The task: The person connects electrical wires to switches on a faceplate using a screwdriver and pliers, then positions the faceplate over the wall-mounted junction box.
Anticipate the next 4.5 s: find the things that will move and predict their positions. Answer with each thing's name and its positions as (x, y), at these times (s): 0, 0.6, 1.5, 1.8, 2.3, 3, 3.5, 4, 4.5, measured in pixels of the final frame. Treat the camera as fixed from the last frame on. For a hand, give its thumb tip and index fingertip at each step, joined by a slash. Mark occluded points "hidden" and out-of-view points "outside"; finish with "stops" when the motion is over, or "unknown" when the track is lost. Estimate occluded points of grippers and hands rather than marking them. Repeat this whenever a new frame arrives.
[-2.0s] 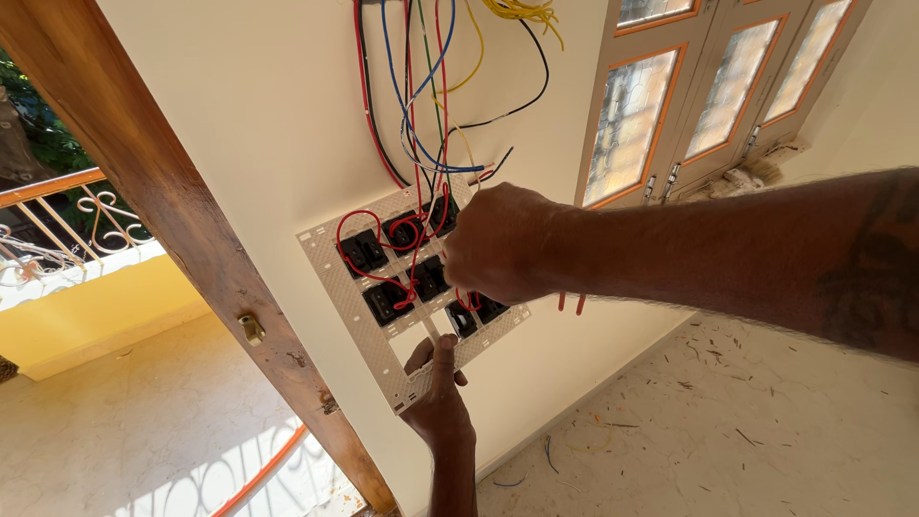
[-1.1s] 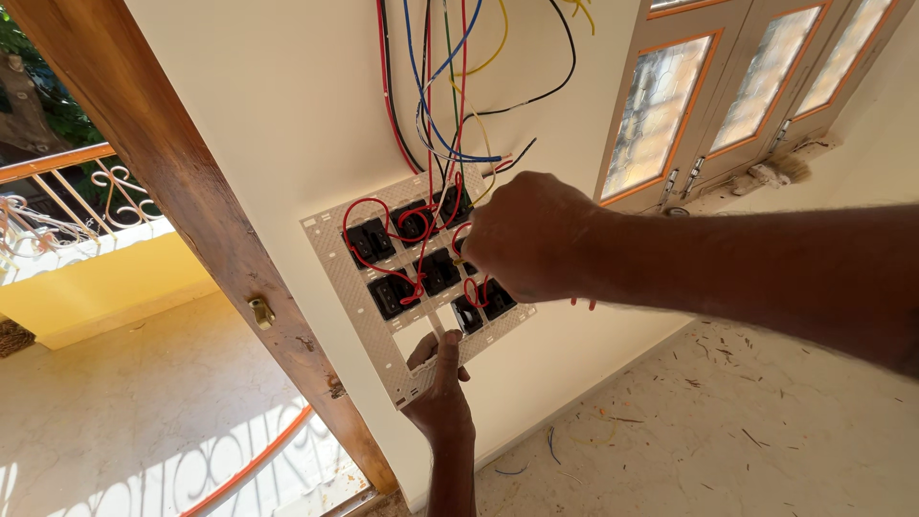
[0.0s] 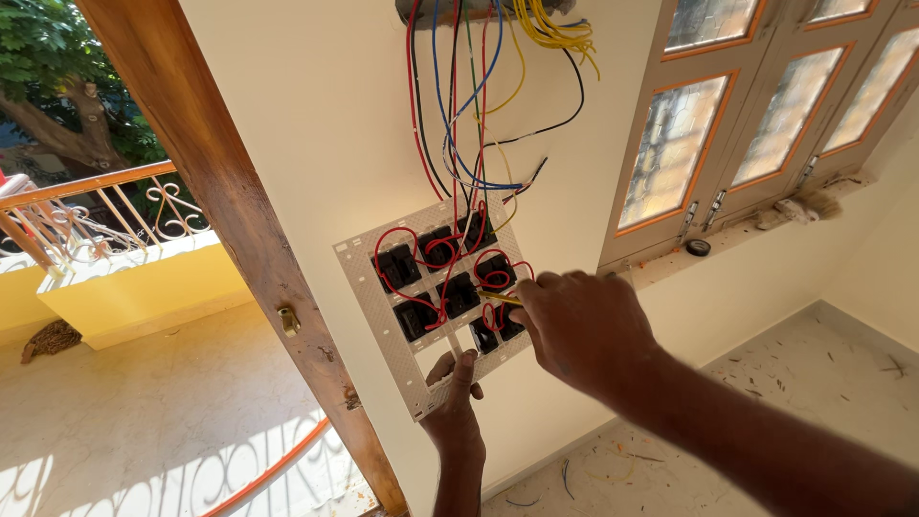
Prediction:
white switch faceplate: (442, 299) (465, 289) (483, 249) stops
yellow screwdriver: (513, 300) (556, 211) (563, 257) (535, 291) (574, 248) (570, 267) (561, 295) (587, 242) (558, 284)
pair of blue wires: (452, 126) (452, 126) (490, 144) (480, 146) (488, 144) (499, 132) (497, 134) (503, 134) (502, 128)
left hand: (469, 356)/(461, 353) (467, 350)/(472, 343) (489, 343)/(493, 350) (514, 240)/(508, 252) (518, 245)/(517, 237) (519, 245)/(520, 243) (510, 241)/(510, 237) (520, 240)/(520, 235) (502, 242)/(500, 237)
right hand: (525, 320)/(539, 306) (581, 230)/(591, 216) (534, 256)/(537, 246) (528, 259)/(532, 249) (536, 252)/(540, 281) (540, 254)/(541, 267) (541, 264)/(553, 239) (549, 251)/(541, 260) (541, 265)/(543, 241)

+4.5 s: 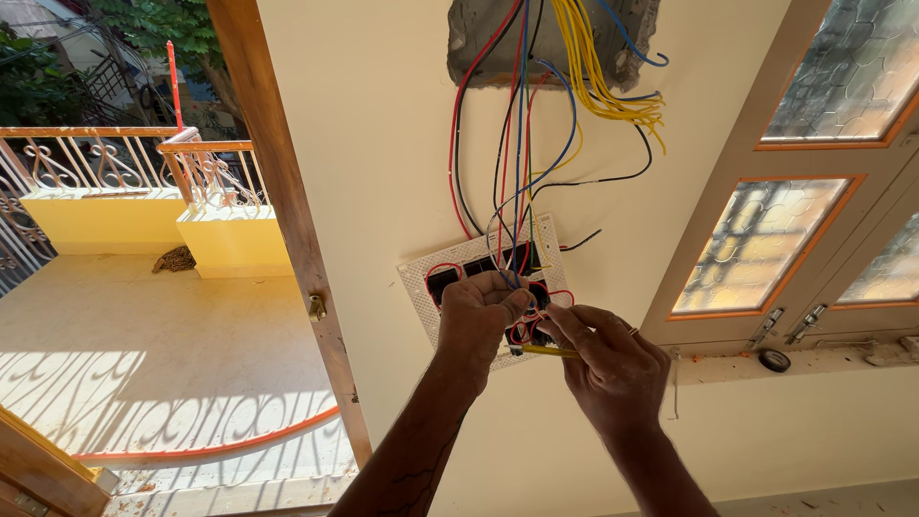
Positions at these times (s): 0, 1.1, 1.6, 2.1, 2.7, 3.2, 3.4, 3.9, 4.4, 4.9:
white switch faceplate: (490, 294) (490, 294) (490, 294) (494, 330) (488, 338) (490, 338) (487, 337) (483, 337) stops
yellow screwdriver: (556, 352) (584, 393) (563, 392) (586, 407) (597, 409) (576, 381) (560, 383) (557, 375) (561, 372) (545, 382)
pair of blue wires: (520, 190) (503, 185) stops
left hand: (524, 291)/(525, 286) (521, 291)/(516, 279) (547, 393)/(517, 371) (523, 411)/(512, 389) (541, 401)/(510, 381) (540, 403)/(509, 383) stops
right hand: (547, 327)/(552, 304) (569, 399)/(566, 377) (558, 404)/(573, 398) (582, 409)/(598, 399) (591, 411)/(604, 395) (568, 387)/(587, 389) (581, 398)/(597, 389) (563, 391)/(579, 379) (557, 385)/(582, 376) (582, 403)/(601, 403)

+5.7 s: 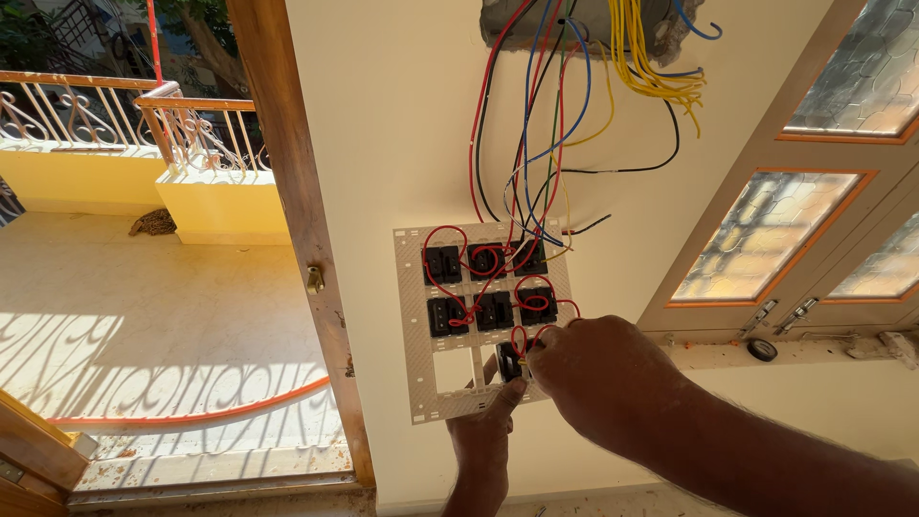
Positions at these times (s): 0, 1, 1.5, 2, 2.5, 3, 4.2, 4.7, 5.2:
yellow screwdriver: hidden (534, 363) (533, 363) (532, 362) (530, 362) (531, 356) (532, 355) (534, 355) (567, 297)
right hand: (559, 378)/(563, 372) (552, 371)/(571, 357) (542, 374)/(550, 361) (558, 391)/(563, 375) (546, 368)/(531, 345) (541, 363)/(553, 362) (551, 362)/(568, 351) (553, 362)/(560, 346) (600, 318)/(593, 298)

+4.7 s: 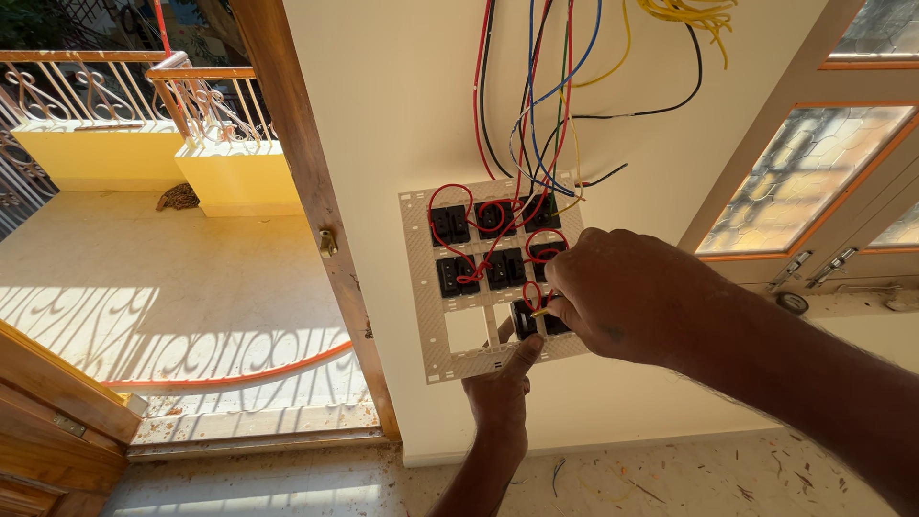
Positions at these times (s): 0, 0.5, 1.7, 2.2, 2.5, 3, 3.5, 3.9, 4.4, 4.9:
white switch faceplate: (498, 276) (501, 277) (508, 279) (537, 270) stops
yellow screwdriver: (547, 310) (581, 251) (584, 296) (573, 291) (618, 271) (633, 281) (655, 270) (588, 312) (650, 296) (656, 269)
short red jumper wire: (533, 293) (533, 293) (557, 301) (587, 283) (603, 299) (591, 288) (579, 297) (577, 295) (575, 299) (582, 288)
left hand: (541, 339)/(520, 328) (542, 338)/(517, 324) (542, 338)/(527, 364) (568, 338)/(538, 304) (598, 313)/(598, 298) (588, 315)/(591, 313) (550, 309)/(562, 316) (556, 319)/(568, 329) (547, 309)/(554, 325) (559, 283)/(572, 293)
right hand: (566, 317)/(574, 301) (616, 272)/(608, 252) (587, 298)/(584, 275) (588, 306)/(589, 290) (604, 298)/(603, 280) (603, 291)/(598, 312) (636, 290)/(638, 290) (593, 314)/(584, 299) (613, 300)/(611, 275) (602, 278)/(592, 285)

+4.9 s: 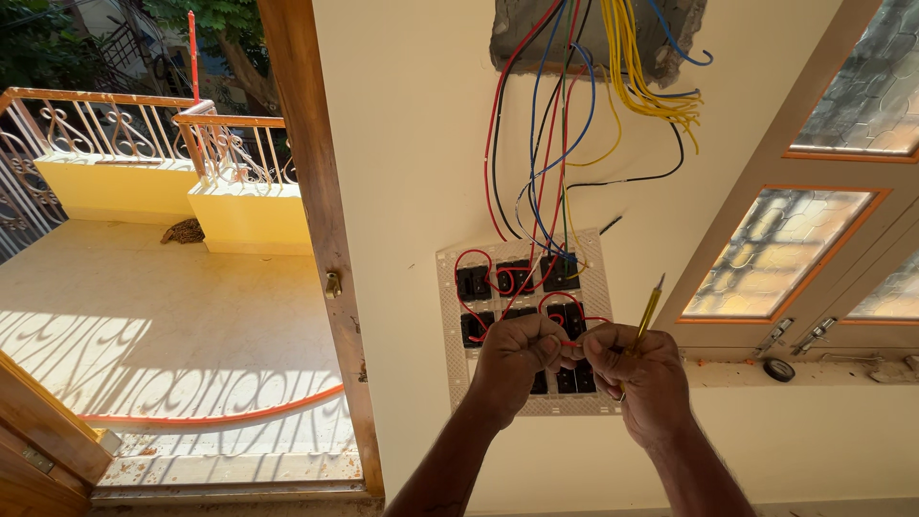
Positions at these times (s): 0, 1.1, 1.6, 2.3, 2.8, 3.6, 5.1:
yellow screwdriver: (643, 327) (600, 328) (594, 378) (616, 358) (675, 275) (603, 360) (624, 330)
pair of blue wires: (534, 175) (555, 177) (571, 174) (575, 170) (586, 169) (585, 164) (577, 156)
short red jumper wire: (573, 342) (587, 288) (596, 300) (597, 300) (604, 302) (604, 299) (603, 293)
left hand: (552, 336)/(564, 347) (569, 286)/(579, 282) (558, 293)/(585, 283) (562, 290)/(585, 283) (568, 292)/(587, 287) (569, 294)/(587, 285) (596, 292)/(607, 263)
right hand: (593, 334)/(584, 340) (589, 306)/(596, 291) (600, 316)/(608, 300) (605, 302)/(618, 292) (622, 293)/(634, 321) (613, 312)/(620, 295) (613, 302)/(629, 310)

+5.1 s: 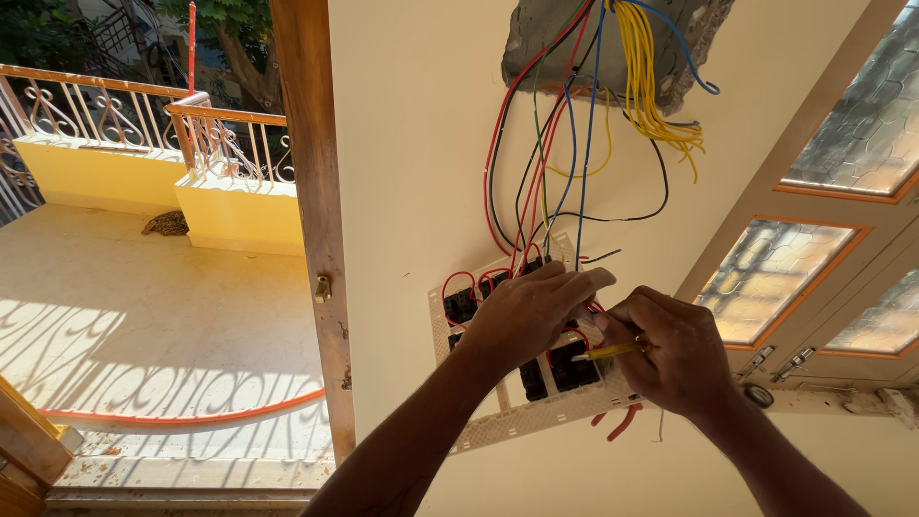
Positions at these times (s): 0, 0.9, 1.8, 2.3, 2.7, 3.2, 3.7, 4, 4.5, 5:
yellow screwdriver: (615, 350) (616, 368) (665, 322) (533, 311) (534, 305) (547, 342) (550, 349) (552, 349) (554, 344) (574, 325)
red-handled pliers: (623, 415) (623, 415) (623, 415) (623, 415) (631, 392) (665, 428) (681, 319) (693, 302) (698, 328) (720, 335)
pair of blue wires: (577, 175) (576, 178) (575, 181) (563, 203) (532, 191) (525, 209) (546, 208) (555, 205) (561, 203) (553, 183)
short red jumper wire: (596, 312) (605, 317) (580, 305) (570, 305) (569, 309) (567, 318) (573, 321) (576, 327) (570, 330) (588, 313)
left hand: (589, 311)/(601, 283) (583, 313)/(589, 307) (587, 315)/(589, 290) (551, 313)/(571, 322) (557, 301)/(536, 289) (562, 326)/(545, 294) (571, 330)/(559, 300) (573, 335)/(564, 305) (575, 342)/(569, 303) (587, 315)/(583, 307)
right hand: (605, 321)/(621, 330) (628, 314)/(627, 301) (655, 332)/(642, 300) (615, 385)/(611, 380) (592, 406)/(638, 432) (648, 442)/(641, 440) (696, 397)/(687, 328) (704, 355)/(695, 290) (703, 361)/(703, 319) (720, 376)/(720, 343)

